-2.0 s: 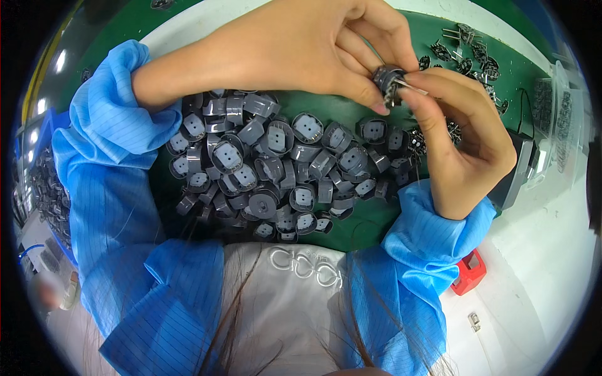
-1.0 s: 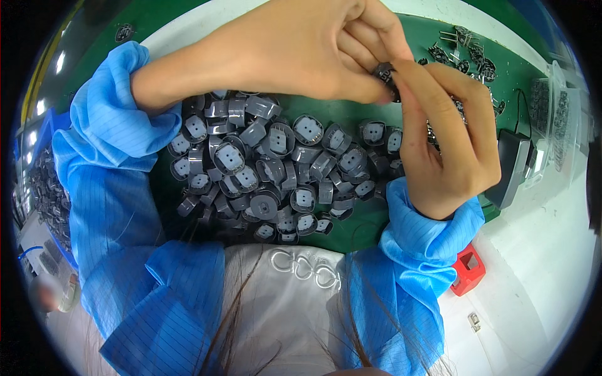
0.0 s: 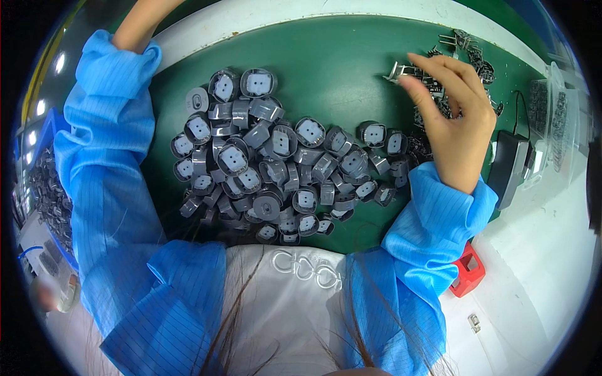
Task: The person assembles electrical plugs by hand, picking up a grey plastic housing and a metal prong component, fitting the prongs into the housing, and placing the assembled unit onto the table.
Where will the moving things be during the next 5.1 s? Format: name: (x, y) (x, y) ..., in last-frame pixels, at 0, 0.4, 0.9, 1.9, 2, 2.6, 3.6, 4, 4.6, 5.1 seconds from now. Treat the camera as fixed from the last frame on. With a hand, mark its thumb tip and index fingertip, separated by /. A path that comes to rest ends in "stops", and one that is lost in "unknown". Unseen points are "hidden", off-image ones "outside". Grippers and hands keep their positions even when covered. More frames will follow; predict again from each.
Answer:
grey plug housing: (258, 83) (265, 86) (346, 79) (382, 93) (383, 94) (389, 90) (377, 62) hidden hidden hidden
metal prong insert: (397, 72) (379, 91) (375, 102) (392, 103) (393, 103) (396, 94) (383, 81) hidden hidden hidden
grey plug housing: hidden hidden hidden hidden hidden hidden hidden (321, 92) (331, 80) (378, 75)
metal prong insert: hidden hidden hidden hidden hidden hidden hidden (407, 77) (438, 78) (391, 80)
left hand: outside (233, 102)/(287, 96) (318, 106)/(365, 83) (347, 119)/(398, 99) (348, 120)/(400, 98) (355, 123)/(401, 87) (371, 78)/(397, 54) outside (321, 87)/(354, 72) (367, 97)/(389, 61)
right hand: (407, 81)/(420, 60) (388, 91)/(395, 70) (381, 98)/(383, 75) (404, 88)/(413, 78) (406, 90)/(415, 80) (407, 77)/(419, 66) (388, 70)/(391, 37) (415, 76)/(424, 57) (423, 80)/(404, 53) (401, 73)/(409, 59)

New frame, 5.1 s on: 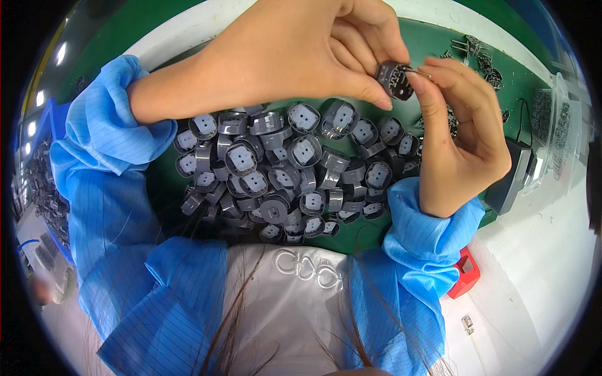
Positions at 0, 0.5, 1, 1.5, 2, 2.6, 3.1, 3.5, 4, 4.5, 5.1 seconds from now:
grey plug housing: (339, 118) (339, 118) (339, 118) (339, 118) (336, 119) (373, 87) (390, 86) (390, 83) (388, 63) hidden hidden
metal prong insert: hidden hidden hidden (447, 61) (427, 68) (393, 82) (401, 95) (400, 88) (394, 80) hidden hidden
grey plug housing: (364, 132) (364, 132) (364, 132) (364, 132) (364, 132) (364, 132) (364, 132) (364, 132) (364, 132) (364, 132) (366, 95)
metal prong insert: hidden hidden hidden hidden hidden hidden hidden hidden hidden (461, 67) (444, 77)
grey plug housing: (390, 130) (390, 130) (390, 130) (390, 130) (390, 130) (390, 130) (390, 130) (390, 130) (390, 130) (390, 130) (405, 94)
left hand: (379, 99)/(403, 64) (374, 106)/(409, 81) (392, 94)/(417, 68) outside (320, 145)/(359, 125) (355, 133)/(399, 106) (357, 117)/(415, 93) (365, 116)/(410, 88) (374, 86)/(402, 55) outside (354, 99)/(391, 99)
right hand: (413, 76)/(422, 63) (416, 76)/(423, 66) (409, 74)/(420, 55) (459, 61)/(464, 37) (435, 71)/(433, 63) (410, 94)/(420, 71) (408, 90)/(432, 65) (409, 82)/(424, 71) (383, 79)/(388, 38) (468, 67)/(473, 62) (437, 85)/(442, 43)

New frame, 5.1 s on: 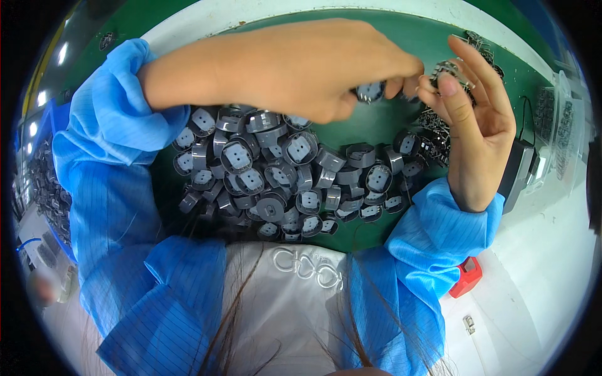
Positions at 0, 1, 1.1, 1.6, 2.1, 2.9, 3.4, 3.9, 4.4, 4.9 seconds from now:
grey plug housing: (369, 91) (394, 75) (393, 76) (400, 70) hidden hidden hidden hidden hidden hidden
metal prong insert: (450, 75) (404, 81) (404, 82) (404, 79) hidden hidden hidden hidden hidden hidden
grey plug housing: (409, 91) hidden hidden hidden (407, 85) (407, 85) (407, 85) (389, 62) (418, 65) (424, 72)
metal prong insert: hidden hidden hidden hidden hidden (459, 59) (481, 61) (458, 69) (429, 74) (433, 75)
left hand: (358, 96)/(395, 97) (386, 97)/(401, 70) (387, 95)/(399, 71) (398, 97)/(428, 77) outside outside (399, 104)/(419, 72) (391, 81)/(405, 48) (415, 87)/(416, 58) (426, 106)/(434, 72)
right hand: (443, 83)/(448, 41) (413, 75)/(419, 62) (413, 75)/(419, 63) (413, 68)/(420, 48) (465, 56)/(468, 38) (459, 66)/(467, 58) (488, 71)/(494, 54) (465, 76)/(475, 60) (432, 71)/(442, 59) (435, 71)/(448, 61)

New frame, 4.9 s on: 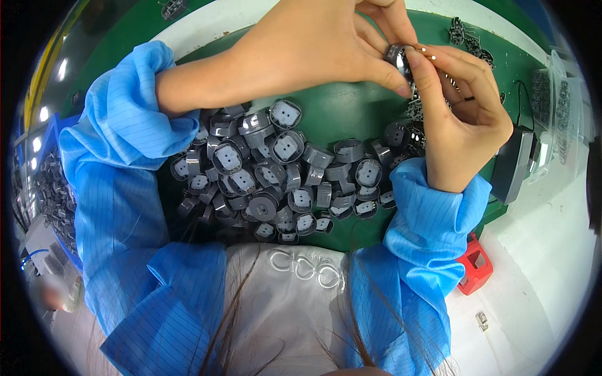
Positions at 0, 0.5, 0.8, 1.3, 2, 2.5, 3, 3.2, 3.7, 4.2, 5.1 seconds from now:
grey plug housing: (398, 60) (404, 57) (397, 44) hidden hidden hidden hidden hidden hidden hidden hidden
metal prong insert: (408, 62) (414, 73) (404, 58) hidden hidden hidden hidden hidden hidden hidden hidden
grey plug housing: (291, 77) (291, 77) (291, 77) (291, 77) (322, 53) (357, 44) (364, 33) (364, 38) hidden hidden hidden
metal prong insert: hidden hidden hidden (429, 40) (391, 33) (370, 47) (371, 42) (374, 51) hidden hidden hidden
grey plug housing: (285, 114) (285, 114) (285, 114) (285, 114) (285, 114) (285, 114) (285, 114) (285, 114) (285, 114) (313, 108) (350, 70)
metal prong insert: hidden hidden hidden hidden hidden hidden hidden hidden (454, 29) (409, 56) (359, 74)
left hand: (401, 93)/(404, 58) (382, 71)/(401, 59) (384, 47)/(409, 34) outside (306, 68)/(331, 36) (342, 55)/(362, 30) (351, 51)/(365, 30) (349, 50)/(364, 32) outside (302, 115)/(331, 104) (337, 85)/(359, 62)
right hand: (410, 58)/(421, 46) (400, 68)/(405, 27) (406, 59)/(411, 23) (432, 38)/(438, 39) (397, 35)/(417, 17) (373, 39)/(384, 30) (371, 42)/(387, 9) (368, 45)/(364, 16) (457, 25)/(463, 21) (412, 49)/(415, 30) (369, 66)/(369, 50)

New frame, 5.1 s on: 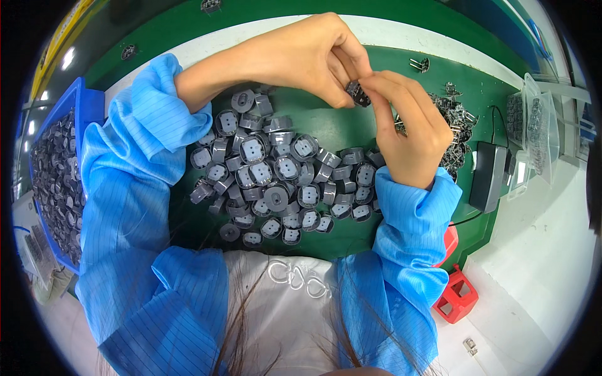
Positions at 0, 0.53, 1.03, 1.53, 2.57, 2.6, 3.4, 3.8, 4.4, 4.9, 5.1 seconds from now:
grey plug housing: (356, 91) (361, 69) hidden hidden hidden hidden hidden hidden hidden hidden hidden
metal prong insert: (362, 95) (363, 80) hidden hidden hidden hidden hidden hidden hidden hidden hidden
grey plug housing: (265, 81) (265, 81) (265, 81) (315, 44) (372, 80) (371, 81) (371, 98) (377, 90) hidden hidden hidden
metal prong insert: (420, 65) (420, 65) (417, 67) (394, 70) (381, 83) (380, 84) (377, 101) (386, 94) hidden hidden hidden
metal prong insert: hidden hidden hidden hidden hidden hidden hidden hidden hidden (424, 100) (429, 85)
left hand: (345, 103)/(362, 87) (349, 81)/(367, 54) outside (310, 69)/(317, 62) (356, 90)/(370, 70) (357, 91)/(371, 71) (353, 101)/(368, 83) (367, 103)/(372, 85) outside (300, 108)/(319, 101) (322, 115)/(355, 110)
right hand: (370, 90)/(372, 76) (363, 75)/(361, 53) (423, 68)/(426, 55) (387, 78)/(390, 54) (384, 80)/(394, 70) (384, 81)/(393, 71) (383, 97)/(390, 83) (383, 92)/(398, 67) (432, 90)/(442, 86) (421, 104)/(428, 100) (426, 87)/(432, 83)

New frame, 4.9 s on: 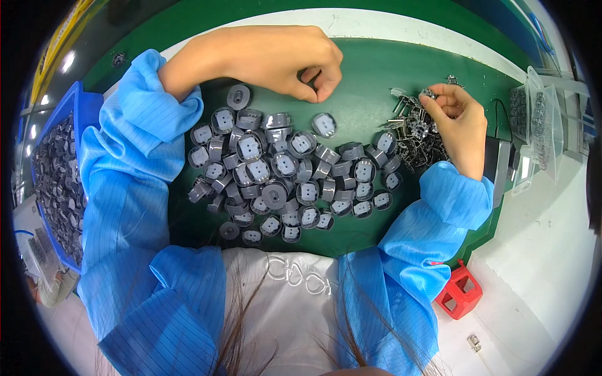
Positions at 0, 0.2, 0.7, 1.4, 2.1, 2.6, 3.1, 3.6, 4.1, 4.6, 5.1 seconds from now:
grey plug housing: (324, 124) (324, 124) (346, 98) (359, 77) (377, 82) (369, 73) hidden hidden hidden hidden hidden
metal prong insert: (428, 95) (433, 80) (393, 67) (373, 82) (387, 85) (377, 78) hidden hidden hidden hidden hidden
grey plug housing: hidden hidden (338, 133) (338, 133) (338, 133) (338, 133) (338, 133) (338, 133) (354, 81) (363, 74) (364, 82)
metal prong insert: hidden hidden hidden hidden hidden hidden hidden hidden hidden (392, 79) (372, 85)
left hand: (300, 103)/(320, 97) (323, 110)/(357, 105) (344, 93)/(337, 80) (347, 91)/(360, 71) (367, 94)/(376, 74) (357, 87)/(372, 63) outside (321, 18)/outside (343, 102)/(359, 80) (359, 89)/(371, 63) (359, 101)/(378, 77)
right hand: (425, 99)/(432, 95) (430, 82)/(436, 77) (388, 78)/(397, 67) (376, 81)/(378, 60) (389, 77)/(398, 65) (381, 76)/(381, 58) (429, 85)/(435, 79) (411, 88)/(421, 89) (426, 68)/(435, 72) (397, 78)/(404, 71) (381, 80)/(388, 64)

